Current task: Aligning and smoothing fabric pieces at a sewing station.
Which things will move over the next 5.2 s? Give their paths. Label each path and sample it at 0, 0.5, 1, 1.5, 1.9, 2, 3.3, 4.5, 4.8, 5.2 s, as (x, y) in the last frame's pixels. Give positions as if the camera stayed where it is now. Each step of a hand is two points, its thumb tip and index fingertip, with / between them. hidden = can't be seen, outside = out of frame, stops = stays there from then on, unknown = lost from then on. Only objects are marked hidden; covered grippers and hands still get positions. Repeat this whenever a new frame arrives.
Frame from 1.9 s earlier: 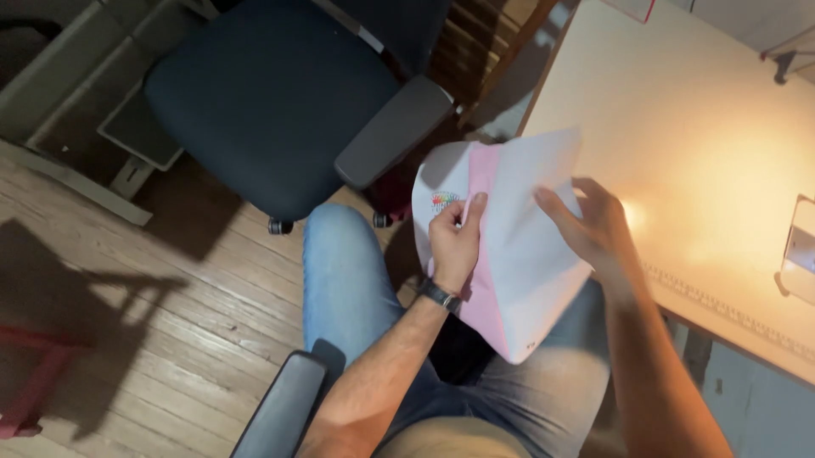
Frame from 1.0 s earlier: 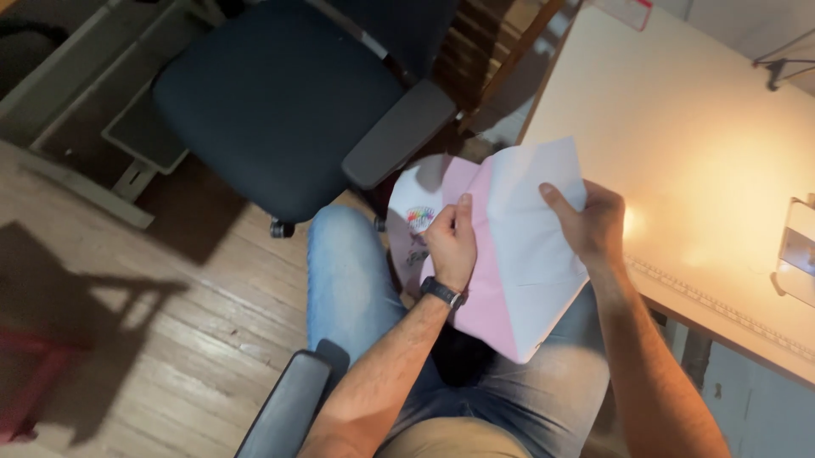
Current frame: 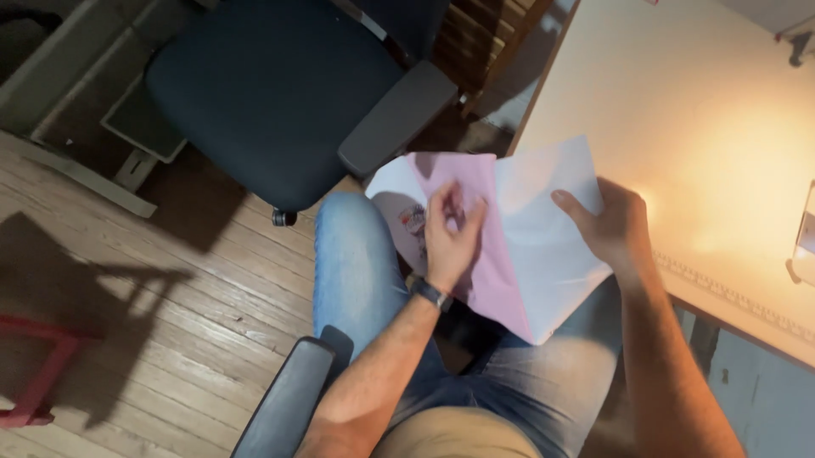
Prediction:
pink and white fabric with printed logos: (499, 242) (509, 255) (515, 255) (520, 247) (520, 251) (520, 247) (516, 212) (512, 219) (525, 208) (538, 198)
left hand: (485, 205)/(465, 189) (463, 170)/(466, 205) (472, 177)/(456, 213) (474, 183)/(457, 215) (474, 184)/(459, 217) (478, 189)/(459, 224) (514, 85)/(487, 131) (490, 199)/(493, 166) (506, 195)/(512, 177) (510, 186)/(518, 172)
right hand: (548, 199)/(573, 209) (560, 191)/(579, 206) (567, 197)/(581, 209) (570, 206)/(577, 211) (568, 212)/(571, 213) (578, 213)/(583, 213) (603, 146)/(602, 147) (529, 228)/(542, 182) (532, 217)/(549, 172) (534, 201)/(558, 159)

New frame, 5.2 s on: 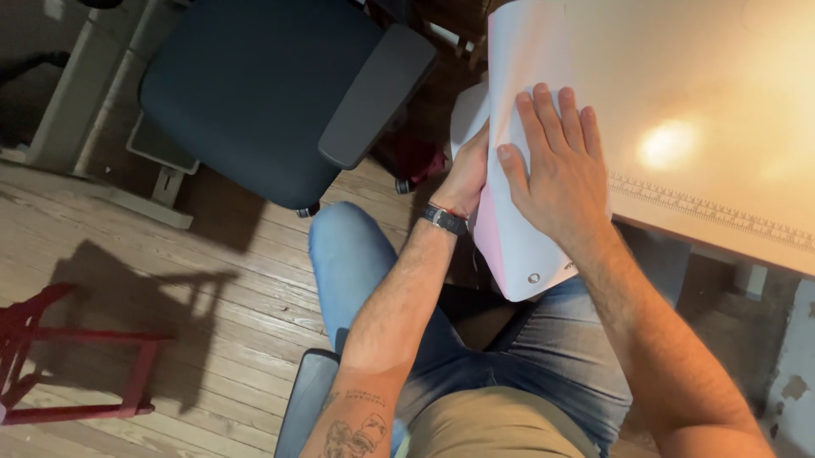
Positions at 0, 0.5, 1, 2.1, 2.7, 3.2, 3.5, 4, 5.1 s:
pink and white fabric with printed logos: (512, 146) (502, 138) (505, 127) (498, 125) (500, 95) (503, 98) (498, 100) (503, 103) (522, 99)
left hand: (483, 137)/(493, 120) (489, 115)/(505, 104) (498, 89)/(510, 83) (453, 129)/(473, 126) (463, 139)/(485, 142) (480, 143)/(498, 148) (486, 134)/(502, 146) (487, 125)/(508, 141) (488, 102)/(514, 121)
right hand: (502, 152)/(525, 99) (503, 123)/(526, 77) (497, 99)/(519, 53) (493, 78)/(518, 42) (482, 144)/(512, 96) (487, 133)/(514, 90) (488, 128)/(516, 85) (491, 123)/(519, 81) (498, 96)/(537, 59)

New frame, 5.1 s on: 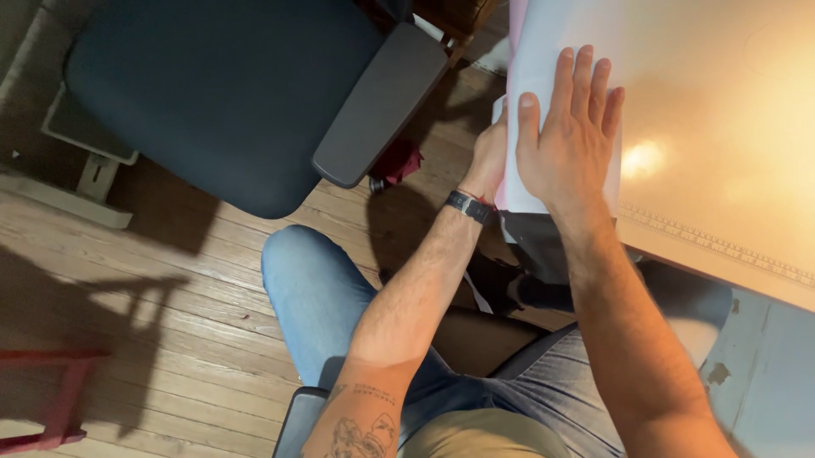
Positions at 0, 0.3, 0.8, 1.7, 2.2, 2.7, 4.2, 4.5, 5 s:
pink and white fabric with printed logos: (545, 102) (545, 101) (505, 140) (573, 188) (608, 254) (687, 204) (643, 274) (635, 218) (626, 193)
left hand: (506, 103)/(528, 123) (499, 107)/(512, 105) (513, 161)/(472, 113) (560, 316)/(587, 300) (498, 310)/(483, 281) (432, 233)/(438, 221) (512, 164)/(456, 178) (476, 140)/(438, 164) (428, 204)/(431, 205)
right hand: (526, 101)/(569, 60) (509, 115)/(571, 64) (513, 192)/(563, 137) (749, 218)/(771, 173) (747, 232)/(759, 268) outside (608, 244)/(639, 199) (575, 225)/(613, 162) (578, 206)/(608, 128)

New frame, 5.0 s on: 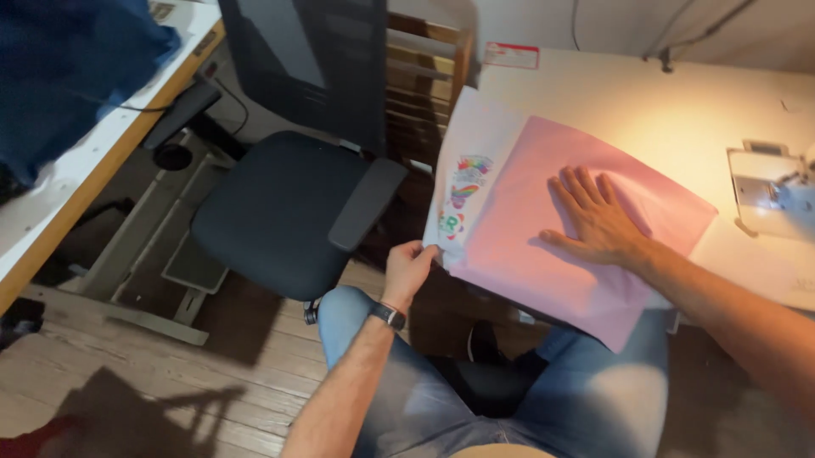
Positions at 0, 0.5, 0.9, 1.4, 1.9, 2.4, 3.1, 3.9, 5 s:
pink and white fabric with printed logos: (576, 223) (586, 217) (577, 203) (576, 201) (581, 204) (573, 215) (564, 198) (562, 190) (552, 174)
left hand: (432, 253)/(435, 254) (447, 257)/(445, 251) (429, 245)/(433, 243) (454, 254)/(463, 237) (454, 252)/(468, 242) (443, 230)/(454, 240) (441, 184)/(454, 203) (446, 187)/(459, 215) (457, 201)/(465, 214)
right hand: (540, 237)/(551, 181) (518, 230)/(554, 199) (516, 224)/(555, 193) (511, 230)/(550, 191) (512, 226)/(552, 183) (502, 247)/(536, 192) (484, 197)/(514, 154) (491, 189)/(515, 146) (472, 222)/(496, 172)

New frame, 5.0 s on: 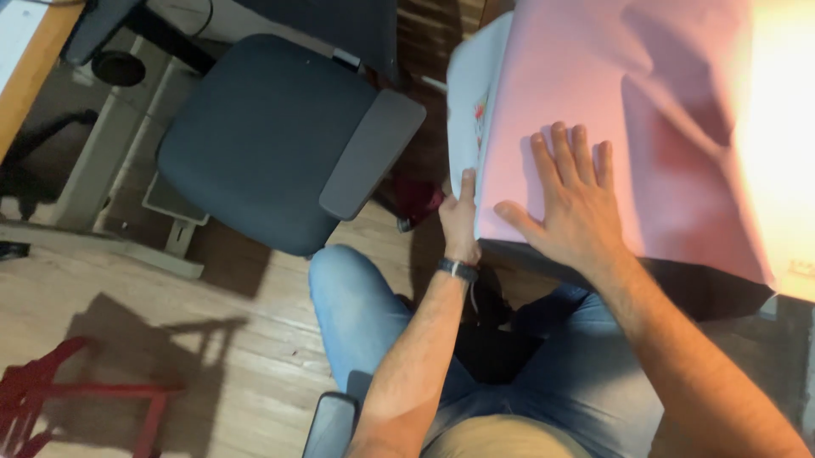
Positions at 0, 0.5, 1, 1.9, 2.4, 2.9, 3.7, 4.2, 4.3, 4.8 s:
pink and white fabric with printed logos: (614, 140) (621, 149) (619, 154) (601, 149) (618, 151) (609, 158) (626, 173) (610, 187) (606, 185) (608, 198)
left hand: (474, 168)/(480, 181) (479, 156)/(490, 171) (466, 169)/(481, 180) (450, 175)/(464, 182) (454, 187)/(468, 190) (457, 189)/(464, 200) (456, 207)/(457, 205) (460, 172)/(465, 189) (460, 173)/(465, 191) (450, 183)/(458, 205)
right hand: (504, 208)/(539, 136) (511, 207)/(559, 137) (513, 213)/(556, 144) (494, 216)/(537, 137) (501, 232)/(540, 144) (506, 244)/(541, 160) (555, 253)/(566, 189) (491, 208)/(528, 145) (485, 204)/(522, 140) (496, 219)/(525, 148)

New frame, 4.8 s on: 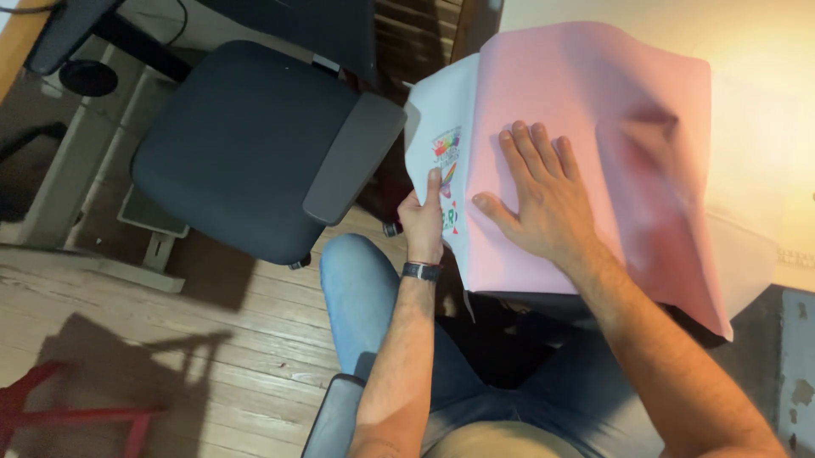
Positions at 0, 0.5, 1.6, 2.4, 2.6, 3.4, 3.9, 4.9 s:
pink and white fabric with printed logos: (586, 178) (591, 171) (586, 186) (584, 184) (581, 188) (567, 187) (578, 213) (601, 246)
left hand: (436, 168)/(444, 189) (441, 170)/(448, 191) (437, 197)/(446, 218) (442, 207)/(451, 227) (446, 211)/(454, 232) (424, 160)/(426, 171) (433, 203)/(429, 209) (457, 236)/(454, 250)
right hand: (479, 198)/(507, 131) (483, 201)/(506, 131) (489, 241)/(507, 160) (492, 255)/(503, 174) (495, 261)/(505, 181) (456, 162)/(489, 111) (462, 201)/(493, 136) (496, 240)/(520, 183)

